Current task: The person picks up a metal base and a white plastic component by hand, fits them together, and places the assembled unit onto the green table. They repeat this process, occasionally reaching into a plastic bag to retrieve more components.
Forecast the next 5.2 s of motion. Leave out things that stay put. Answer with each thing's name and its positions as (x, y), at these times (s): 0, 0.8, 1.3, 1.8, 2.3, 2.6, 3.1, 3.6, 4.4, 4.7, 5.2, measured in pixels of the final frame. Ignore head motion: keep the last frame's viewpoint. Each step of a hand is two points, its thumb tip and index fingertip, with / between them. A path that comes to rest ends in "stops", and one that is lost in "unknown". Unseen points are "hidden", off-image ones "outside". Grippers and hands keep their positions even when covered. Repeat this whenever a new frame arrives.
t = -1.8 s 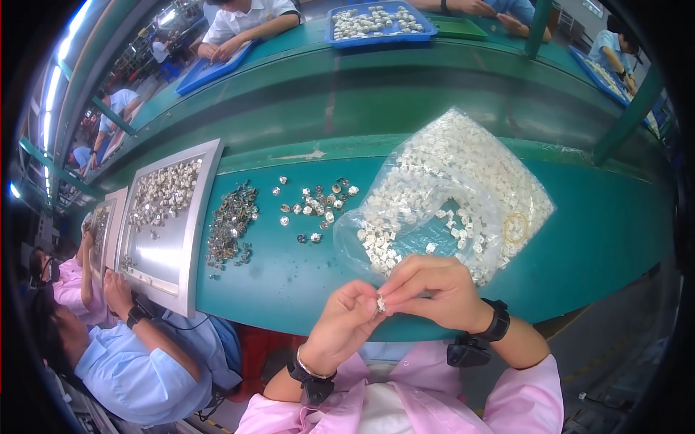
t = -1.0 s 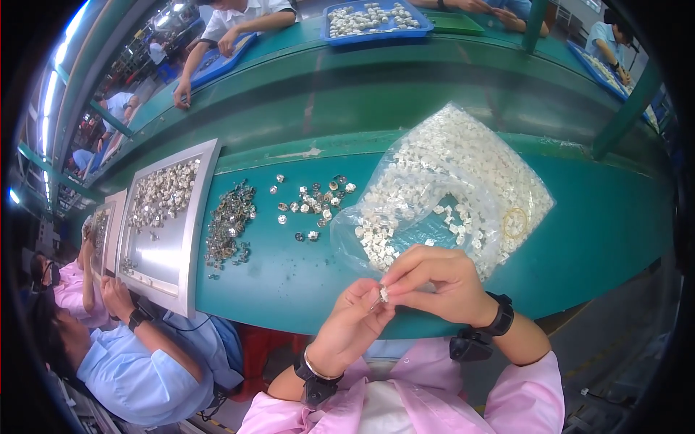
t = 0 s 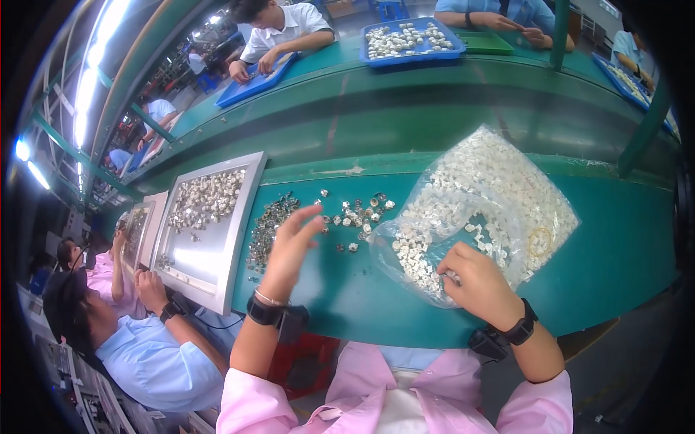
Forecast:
metal base: hidden (282, 226) (371, 291) (407, 301) (409, 299) (408, 291) (406, 291) (410, 293) (402, 316) (404, 310) (401, 307)
white plastic component: (447, 273) (445, 261) (424, 279) (427, 293) (427, 289) hidden hidden hidden hidden hidden (438, 268)
left hand: (321, 218)/(323, 211) (283, 232)/(279, 224) (370, 296)/(366, 290) (397, 312)/(400, 294) (396, 307)/(407, 291) (392, 300)/(403, 287) (392, 294)/(395, 291) (394, 296)/(394, 295) (395, 301)/(408, 297) (395, 299)/(404, 292) (392, 296)/(398, 288)
right hand: (450, 276)/(445, 271) (448, 268)/(442, 258) (429, 289)/(421, 275) (420, 305)/(412, 298) (422, 298)/(413, 294) (426, 291)/(416, 282) (418, 296)/(417, 282) (420, 297)/(415, 284) (417, 308)/(405, 301) (432, 281)/(422, 271) (436, 277)/(427, 260)

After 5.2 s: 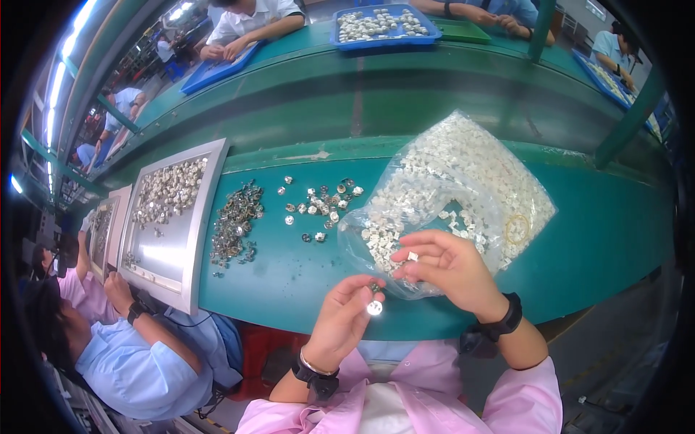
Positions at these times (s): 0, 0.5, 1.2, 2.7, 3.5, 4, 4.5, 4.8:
metal base: (375, 299) (380, 302) (390, 302) (385, 305) (388, 304) (381, 309) (384, 307) (377, 300)
white plastic component: (413, 257) (402, 269) (394, 288) (386, 301) (388, 300) (381, 298) (383, 296) (381, 289)
left hand: (364, 288)/(370, 279) (371, 292)/(374, 279) (382, 300)/(377, 284) (378, 309)/(376, 304) (382, 307)/(379, 300) (370, 299)/(373, 293) (372, 294)/(380, 292) (371, 289)/(381, 280)
right hand: (411, 267)/(400, 250) (406, 281)/(400, 264) (400, 296)/(401, 282) (396, 309)/(396, 307) (397, 307)/(396, 299) (396, 300)/(388, 292) (397, 302)/(391, 297) (396, 293)/(387, 286)

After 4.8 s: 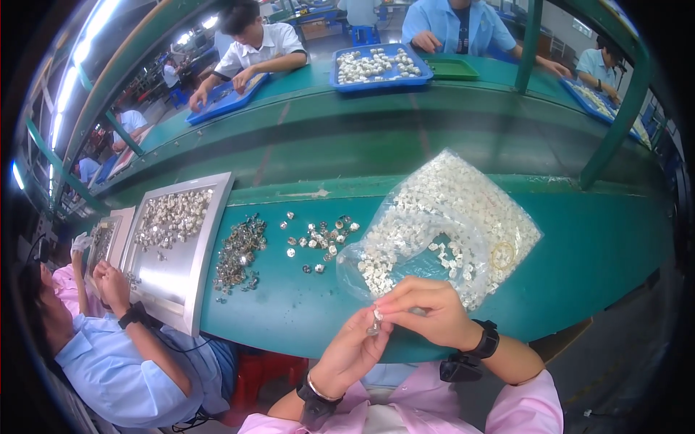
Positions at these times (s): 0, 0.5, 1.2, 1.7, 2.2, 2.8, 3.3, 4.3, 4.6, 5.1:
metal base: (374, 324) (374, 306) hidden hidden hidden hidden hidden hidden hidden hidden
metal base: hidden hidden hidden hidden hidden hidden hidden (248, 287) (284, 301) (388, 311)
white plastic component: hidden hidden hidden hidden hidden hidden (409, 281) (406, 262) (404, 273) (421, 302)
left hand: (368, 316)/(377, 307) (365, 307)/(374, 303) (284, 305)/(284, 298) (323, 392)/(321, 375) (389, 341)/(388, 336) (406, 341)/(407, 337) (371, 356)/(375, 348) (249, 293)/(244, 286) (285, 307)/(286, 300) (380, 316)/(381, 307)
right hand: (391, 318)/(383, 311) (393, 309)/(378, 296) (407, 278)/(409, 260) (402, 285)/(407, 270) (411, 287)/(413, 275) (416, 292)/(417, 286) (412, 288)/(410, 278) (412, 270)/(408, 257) (404, 281)/(400, 266) (392, 319)/(397, 310)

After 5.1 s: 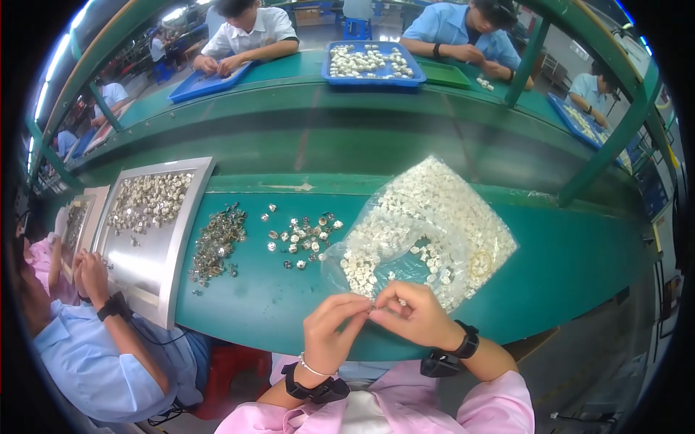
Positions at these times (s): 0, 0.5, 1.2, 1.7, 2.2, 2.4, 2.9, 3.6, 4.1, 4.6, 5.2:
metal base: (370, 309) (359, 321) (365, 324) (368, 324) (372, 327) (371, 326) (367, 326) (361, 328) (361, 329) (340, 315) (272, 271)
white plastic component: (403, 303) (401, 311) (387, 303) (377, 310) (370, 317) (367, 316) (363, 316) (366, 320) (363, 320) (348, 306) (273, 270)
left hand: (361, 314)/(363, 305) (355, 324)/(350, 313) (359, 322)/(359, 307) (361, 321)/(363, 307) (361, 323)/(364, 309) (361, 322)/(362, 308) (357, 321)/(358, 308) (354, 317)/(360, 313) (355, 319)/(359, 317) (341, 310)/(348, 301) (270, 273)/(269, 268)
right hand: (375, 317)/(380, 309) (378, 321)/(382, 319) (388, 309)/(380, 289) (379, 317)/(372, 300) (373, 320)/(373, 310) (372, 320)/(371, 311) (373, 319)/(365, 309) (372, 321)/(365, 310) (371, 323)/(366, 316) (397, 279)/(395, 263) (389, 304)/(391, 294)

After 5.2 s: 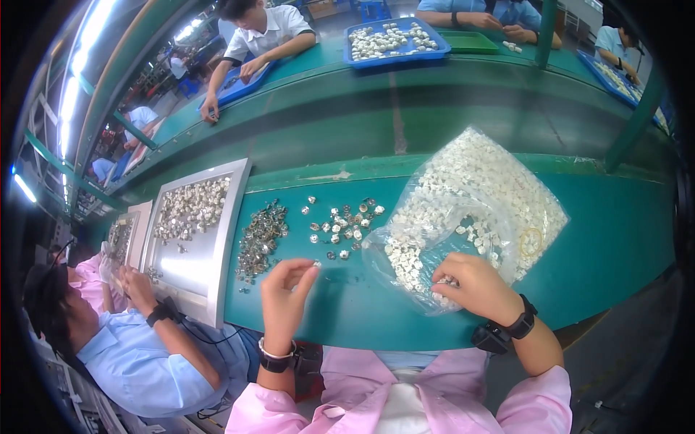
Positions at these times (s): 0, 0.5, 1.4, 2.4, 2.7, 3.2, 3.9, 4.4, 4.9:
metal base: (316, 265) (349, 274) stops
white plastic component: (317, 264) (354, 269) stops
metal base: hidden (271, 253) (354, 298) (410, 308) (402, 305) (411, 315) (408, 309) (411, 313) (411, 322)
white plastic component: (443, 282) (448, 265) (458, 283) hidden hidden (422, 300) (415, 299) (408, 306) (406, 317)
left hand: (314, 267)/(313, 262) (274, 256)/(271, 247) (341, 294)/(339, 284) (403, 312)/(405, 299) (393, 305)/(403, 292) (404, 314)/(410, 296) (403, 308)/(404, 292) (403, 315)/(403, 302) (405, 320)/(401, 316)
right hand: (437, 291)/(439, 280) (445, 272)/(445, 262) (437, 286)/(434, 276) (426, 302)/(428, 295) (428, 298)/(425, 287) (426, 307)/(419, 295) (421, 308)/(418, 295) (417, 313)/(414, 303) (420, 316)/(408, 310)

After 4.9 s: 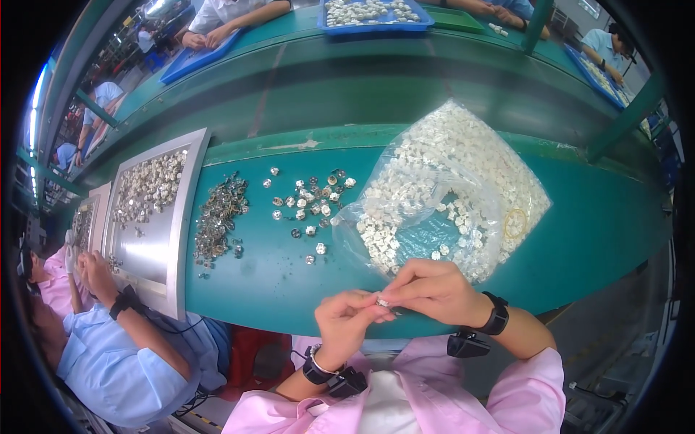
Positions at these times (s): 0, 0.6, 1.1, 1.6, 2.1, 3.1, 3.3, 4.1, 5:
metal base: (388, 307) (387, 308) (392, 317) (389, 300) (391, 302) (380, 313) (380, 311) (388, 297) (403, 318)
white plastic component: (382, 302) (381, 300) (388, 312) (390, 296) (391, 298) (386, 305) (382, 299) (381, 297) (403, 317)
left hand: (380, 305)/(376, 301) (378, 307)/(376, 299) (382, 314)/(380, 307) (382, 304)/(388, 301) (383, 300)/(388, 301) (381, 304)/(385, 297) (378, 302)/(380, 290) (371, 305)/(367, 296) (392, 320)/(394, 314)
right hand: (397, 301)/(385, 296) (395, 302)/(382, 294) (399, 311)/(394, 306) (401, 299)/(390, 291) (402, 295)/(391, 290) (421, 266)/(411, 261) (427, 248)/(429, 223) (435, 256)/(432, 247) (413, 321)/(400, 311)

